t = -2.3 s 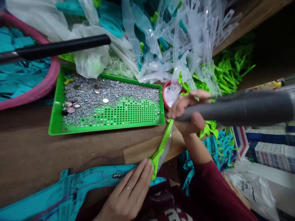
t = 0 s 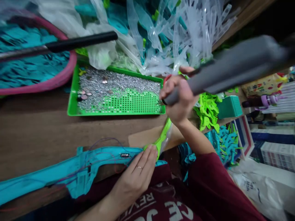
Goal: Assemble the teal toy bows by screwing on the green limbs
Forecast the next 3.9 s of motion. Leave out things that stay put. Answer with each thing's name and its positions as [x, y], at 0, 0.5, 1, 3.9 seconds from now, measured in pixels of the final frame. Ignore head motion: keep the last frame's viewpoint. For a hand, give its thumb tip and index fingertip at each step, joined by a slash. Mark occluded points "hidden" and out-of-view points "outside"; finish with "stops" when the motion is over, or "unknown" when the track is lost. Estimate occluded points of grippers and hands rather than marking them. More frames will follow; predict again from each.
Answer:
left hand: [149, 170]/[158, 154] [149, 169]/[158, 153] [150, 168]/[158, 153] outside/[64, 201]

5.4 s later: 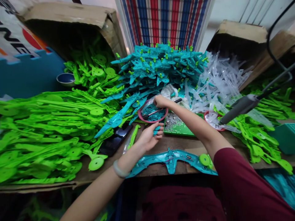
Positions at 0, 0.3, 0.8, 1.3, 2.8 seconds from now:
handful of small teal plastic pieces: [157, 130] [160, 125] [166, 117] [164, 123] [158, 152]
left hand: [161, 123]/[164, 125] [184, 119]/[183, 120] [163, 112]/[172, 113] [161, 118]/[167, 115] [158, 144]/[160, 142]
right hand: [159, 107]/[156, 107] [162, 100]/[161, 100] [172, 114]/[170, 115] [174, 114]/[174, 114] [154, 111]/[152, 110]

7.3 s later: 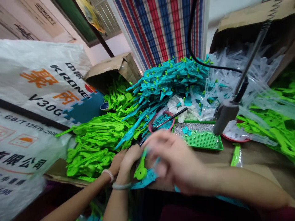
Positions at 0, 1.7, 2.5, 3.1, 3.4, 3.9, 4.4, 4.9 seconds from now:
handful of small teal plastic pieces: [186, 131] [186, 131] [186, 131] [171, 132] [171, 136] [186, 128] stops
right hand: [149, 156]/[146, 158] [192, 133]/[190, 136] [192, 131]/[188, 130] [195, 127]/[191, 121] [199, 122]/[198, 122] [193, 127]/[192, 131] [199, 132]/[195, 134] [198, 128]/[197, 129]

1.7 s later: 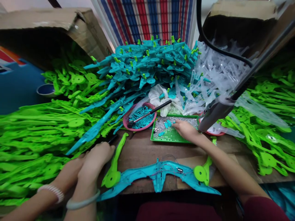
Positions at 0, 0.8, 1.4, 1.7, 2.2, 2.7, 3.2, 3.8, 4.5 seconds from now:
handful of small teal plastic pieces: [167, 125] [167, 125] [152, 128] [152, 133] [170, 124] [168, 122] stops
left hand: [113, 147]/[110, 150] [158, 98]/[153, 73] [153, 118]/[161, 115] [152, 124]/[160, 122] [172, 126]/[169, 131] [160, 124]/[161, 126] [164, 129]/[167, 124] [160, 134]/[158, 134] [160, 121]/[163, 120]
right hand: [175, 128]/[173, 131] [176, 127]/[172, 126] [180, 123]/[176, 116] [185, 118]/[183, 118] [178, 123]/[176, 127] [182, 128]/[178, 129] [182, 123]/[180, 125] [179, 128]/[177, 129] [178, 127]/[176, 127]

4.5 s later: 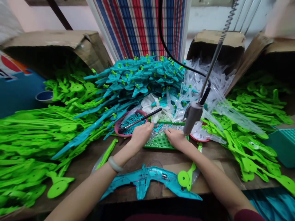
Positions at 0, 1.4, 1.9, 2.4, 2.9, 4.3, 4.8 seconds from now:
left hand: [150, 128]/[153, 127] [151, 135]/[152, 132] [146, 158]/[151, 155] [163, 177]/[168, 172] [163, 195]/[170, 189] [154, 184]/[153, 155] outside/[171, 212]
right hand: [167, 134]/[165, 134] [174, 131]/[173, 133] [169, 127]/[164, 126] [172, 127]/[170, 128] [170, 124]/[170, 124] unknown

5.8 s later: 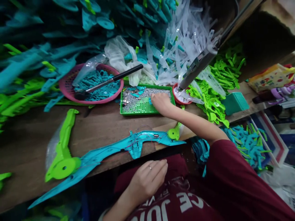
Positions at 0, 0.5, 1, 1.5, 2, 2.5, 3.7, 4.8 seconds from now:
teal toy bow body: [135, 142] [133, 143] [136, 142] [137, 142] [137, 144] [138, 141] [139, 140] [142, 139]
left hand: [161, 172]/[171, 167] [124, 152]/[126, 141] [132, 138]/[130, 131] [133, 136]/[133, 132] [141, 137]/[139, 126] [140, 149]/[141, 145] [139, 143]/[141, 141] [142, 135]/[145, 128]
right hand: [156, 98]/[154, 99] [142, 116]/[140, 114] [142, 138]/[141, 133] [144, 134]/[142, 134] [146, 138]/[144, 137] [142, 134]/[144, 136] [146, 137]/[143, 135] [169, 138]/[167, 138]

